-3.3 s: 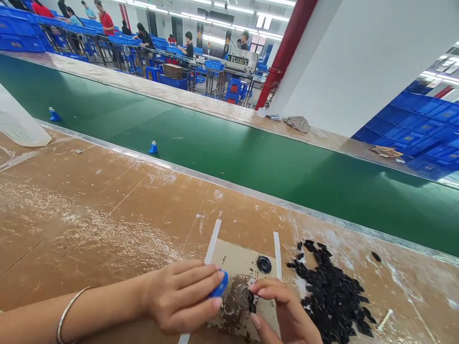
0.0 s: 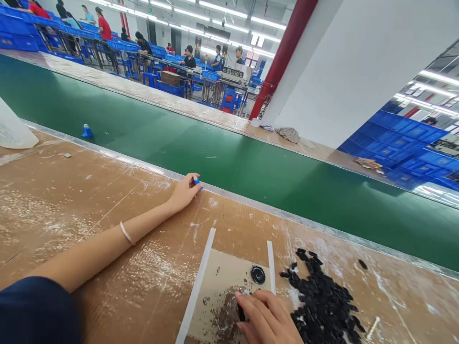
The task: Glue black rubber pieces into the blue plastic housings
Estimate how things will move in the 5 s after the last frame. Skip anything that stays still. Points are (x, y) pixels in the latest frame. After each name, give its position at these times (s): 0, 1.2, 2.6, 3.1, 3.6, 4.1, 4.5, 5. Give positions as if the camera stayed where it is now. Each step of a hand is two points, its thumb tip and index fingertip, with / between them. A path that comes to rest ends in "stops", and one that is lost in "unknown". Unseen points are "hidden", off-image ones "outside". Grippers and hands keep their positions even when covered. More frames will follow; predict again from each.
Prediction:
blue plastic housing: (196, 182) (185, 321) hidden hidden hidden hidden hidden hidden
blue plastic housing: (87, 132) (87, 132) (87, 132) (126, 145) (139, 148) (164, 182) (207, 331) (192, 322)
black rubber piece: hidden hidden hidden hidden hidden (289, 310) (254, 317) (250, 320)
left hand: (202, 184)/(200, 178) (202, 340)/(211, 305) (133, 196)/(134, 189) (135, 150)/(123, 143) (145, 149)/(139, 148) (164, 181)/(161, 179) (195, 318)/(209, 312) (204, 327)/(219, 326)

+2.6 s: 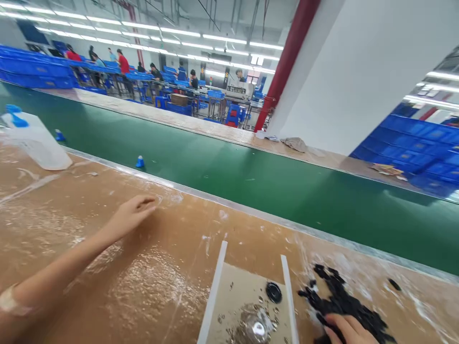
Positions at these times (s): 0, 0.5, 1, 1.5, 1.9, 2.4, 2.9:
blue plastic housing: (141, 162) (145, 164) (155, 165) (176, 194) (224, 332) (218, 329) outside
black rubber piece: hidden hidden hidden (311, 332) (272, 336) (268, 338) outside
left hand: (151, 209)/(151, 203) (151, 166)/(141, 161) (160, 166)/(155, 164) (177, 194)/(175, 192) (212, 333)/(225, 327) (221, 342)/(236, 343) outside

